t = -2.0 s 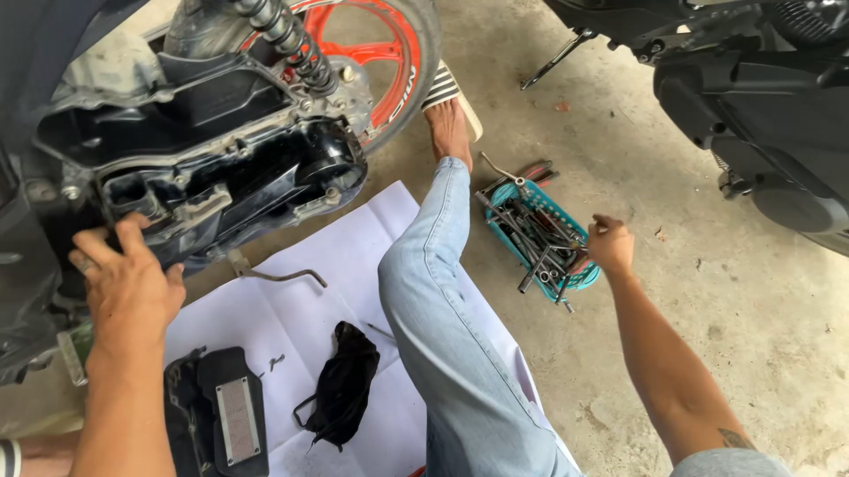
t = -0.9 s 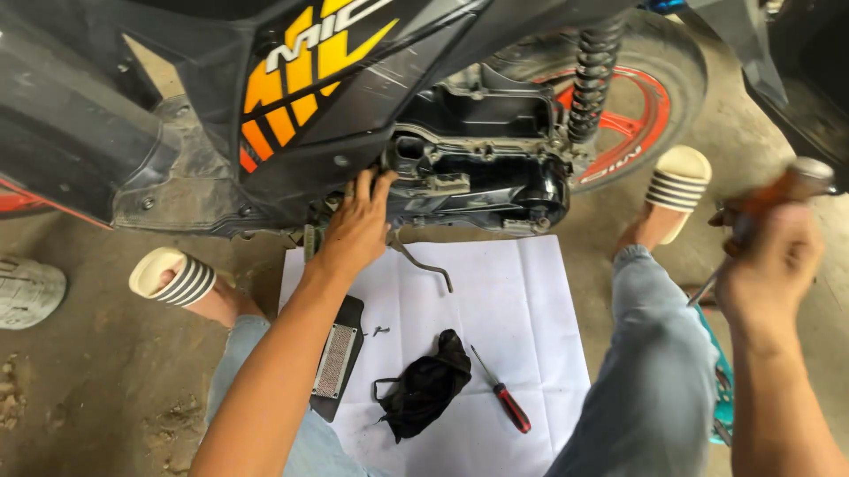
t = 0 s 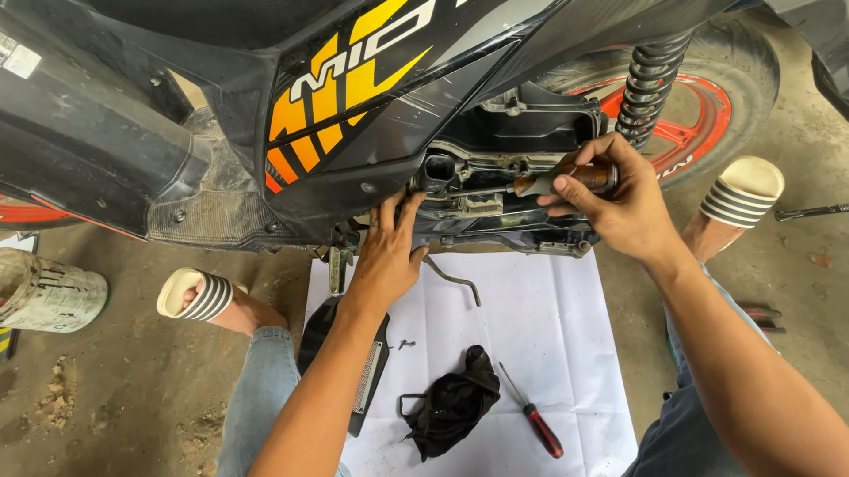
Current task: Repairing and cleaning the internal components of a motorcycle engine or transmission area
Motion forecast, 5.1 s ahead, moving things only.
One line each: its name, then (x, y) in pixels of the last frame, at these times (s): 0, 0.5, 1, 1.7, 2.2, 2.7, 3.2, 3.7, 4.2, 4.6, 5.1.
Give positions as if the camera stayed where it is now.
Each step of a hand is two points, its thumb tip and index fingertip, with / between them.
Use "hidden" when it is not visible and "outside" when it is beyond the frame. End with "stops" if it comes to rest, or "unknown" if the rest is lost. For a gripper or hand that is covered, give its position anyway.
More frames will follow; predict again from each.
amber-handled screwdriver: (537, 184) (527, 203) (521, 205) (513, 203) (488, 235) (455, 265) (441, 267) (411, 260) (426, 262) (440, 275) (497, 235)
left hand: (424, 249)/(423, 192) (419, 246)/(422, 197) (408, 246)/(412, 188) (405, 247)/(405, 184) (407, 243)/(410, 185) (405, 239)/(408, 187) (404, 238)/(407, 186) (403, 240)/(411, 183) (404, 239)/(408, 187) stops
right hand: (563, 179)/(583, 163) (541, 211)/(531, 198) (535, 217)/(521, 201) (519, 209)/(509, 202) (486, 255)/(509, 235) (450, 287)/(462, 283) (430, 279)/(437, 279) (406, 273)/(413, 274) (403, 260)/(422, 268) (429, 304)/(437, 293) (507, 246)/(531, 238)

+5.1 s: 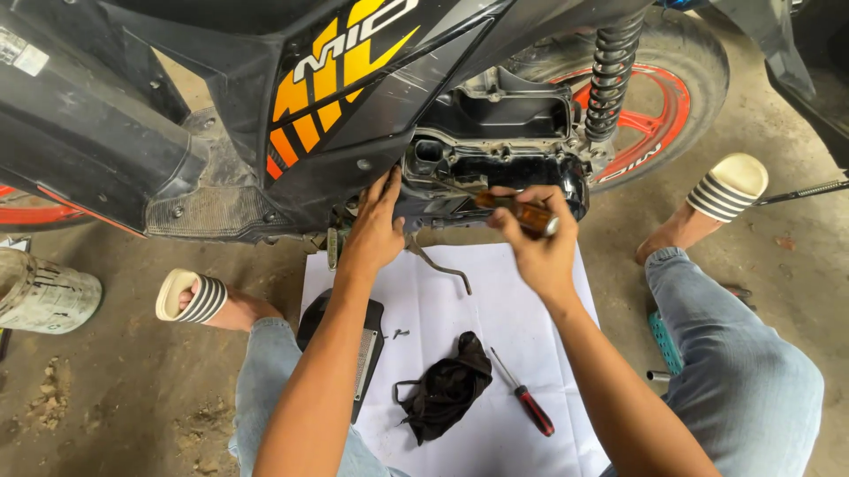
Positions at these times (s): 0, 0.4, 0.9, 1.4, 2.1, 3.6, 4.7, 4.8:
amber-handled screwdriver: (488, 201) (477, 218) (503, 165) (507, 153) (493, 179) (561, 156) (550, 144) (544, 148)
right hand: (498, 211)/(519, 202) (476, 232)/(504, 221) (516, 165)/(524, 147) (515, 154)/(526, 133) (490, 201)/(494, 173) (566, 142)/(571, 144) (562, 128)/(583, 129) (543, 141)/(564, 139)

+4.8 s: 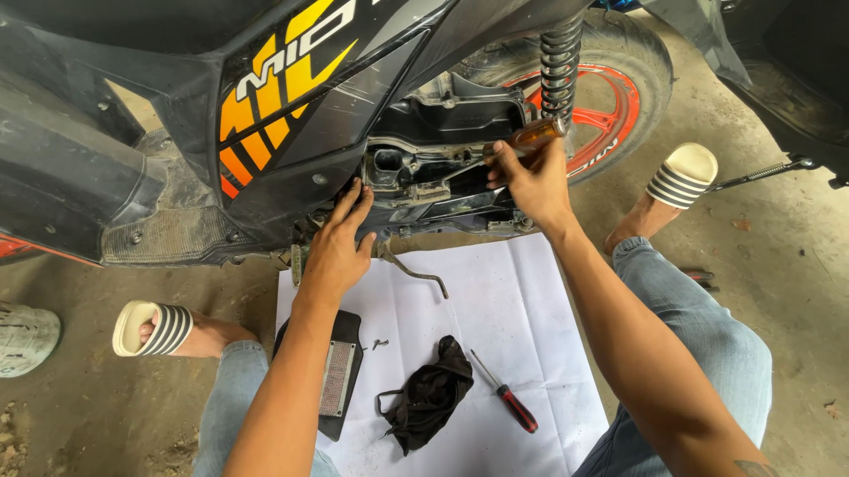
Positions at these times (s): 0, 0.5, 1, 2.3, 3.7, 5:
amber-handled screwdriver: (501, 152) (516, 154) (518, 150) (475, 226) (529, 206) (529, 148)
right hand: (499, 145)/(519, 142) (523, 138)/(544, 134) (525, 134)/(546, 125) (464, 213)/(500, 215) (520, 183)/(559, 182) (545, 133)/(566, 129)

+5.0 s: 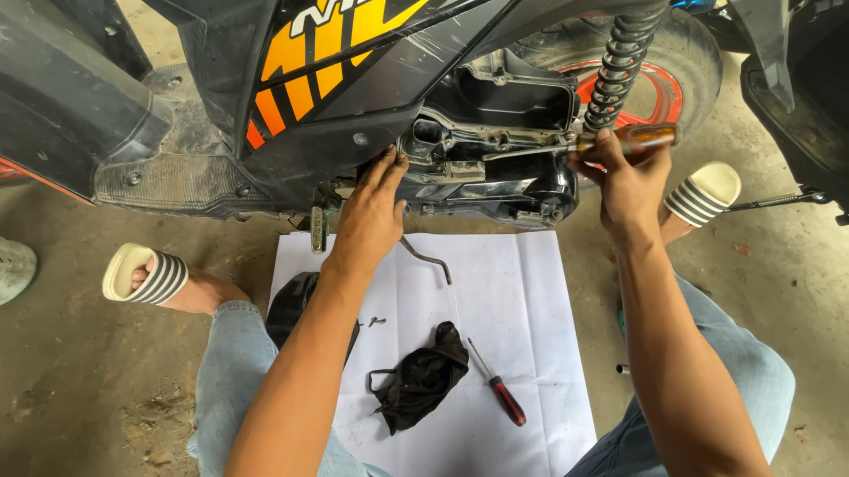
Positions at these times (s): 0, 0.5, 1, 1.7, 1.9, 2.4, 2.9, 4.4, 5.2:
amber-handled screwdriver: (584, 144) (555, 148) (562, 141) (536, 144) (528, 147) (497, 208) (500, 218) (427, 218) (438, 216)
right hand: (606, 130)/(626, 130) (565, 132)/(588, 130) (574, 122)/(595, 125) (553, 131)/(574, 135) (543, 133)/(561, 142) (482, 199)/(519, 220) (475, 199)/(509, 212) (415, 219)/(436, 222) (420, 219)/(445, 221)

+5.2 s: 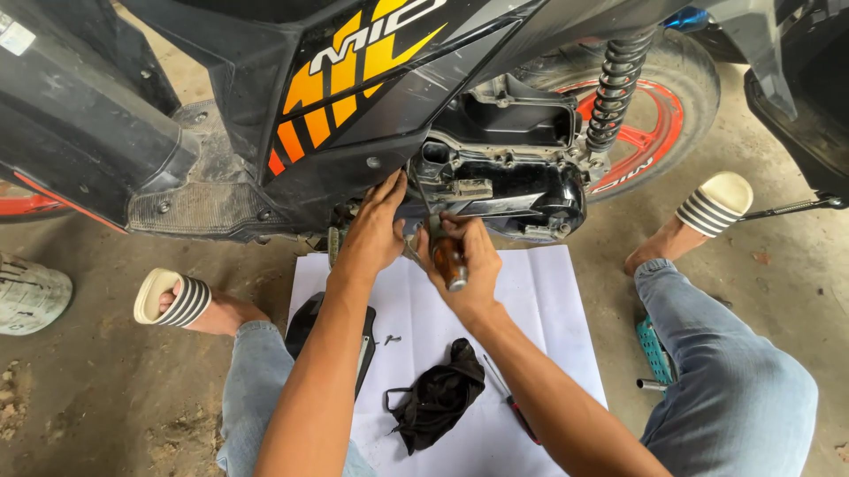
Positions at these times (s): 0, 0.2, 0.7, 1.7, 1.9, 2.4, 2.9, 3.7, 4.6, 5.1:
amber-handled screwdriver: (438, 232) (423, 241) (413, 238) (431, 226) (443, 231) (427, 220) (440, 243) (481, 230) (522, 252) (825, 377)
left hand: (401, 226)/(403, 179) (401, 225)/(401, 177) (400, 229)/(402, 180) (399, 235)/(403, 183) (398, 234)/(403, 187) (401, 232)/(408, 184) (403, 230)/(408, 184) (405, 229)/(406, 182) (412, 229)/(410, 181) (438, 227)/(438, 189)
right hand: (420, 234)/(444, 236) (404, 235)/(431, 236) (412, 250)/(411, 227) (419, 225)/(430, 215) (426, 228)/(451, 230) (412, 211)/(430, 216) (426, 243)/(446, 246) (466, 227)/(490, 230) (492, 225)/(518, 235) (802, 368)/(815, 384)

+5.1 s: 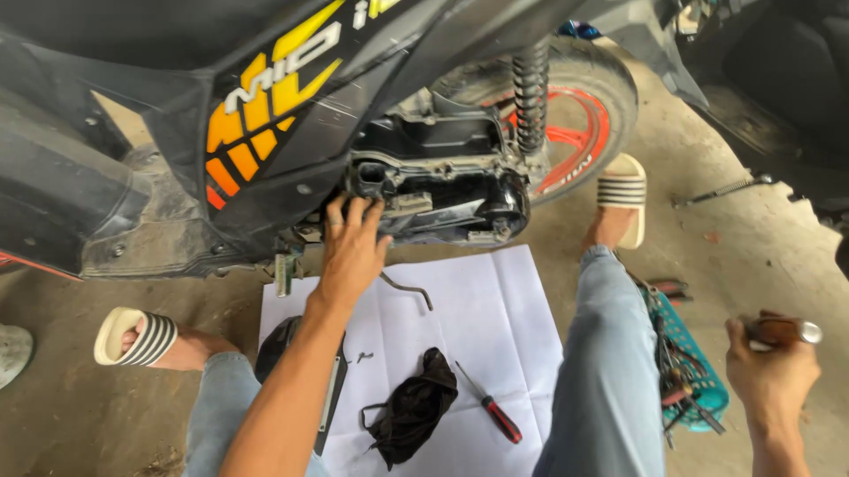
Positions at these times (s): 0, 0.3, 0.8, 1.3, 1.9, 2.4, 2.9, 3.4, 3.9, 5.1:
amber-handled screwdriver: (759, 331) (690, 329) hidden hidden hidden hidden hidden hidden hidden hidden
black cleaning rag: (415, 408) (415, 408) (415, 408) (415, 419) (367, 181) (370, 197) (402, 200) (424, 180) (421, 192) (446, 194)
left hand: (387, 238)/(382, 202) (371, 224)/(368, 209) (341, 228)/(351, 191) (345, 260)/(348, 192) (347, 254)/(347, 210) (352, 261)/(349, 222) (352, 255)/(343, 204) (344, 256)/(340, 207) (353, 251)/(342, 209) (360, 236)/(344, 210)
right hand: (739, 326)/(752, 339) (681, 343)/(693, 336) (702, 259)/(700, 261) (418, 424)/(412, 405) (362, 218)/(346, 205) (377, 233)/(371, 227) (390, 220)/(391, 195) (427, 193)/(418, 184) (420, 198)/(410, 194) (449, 210)/(441, 196)

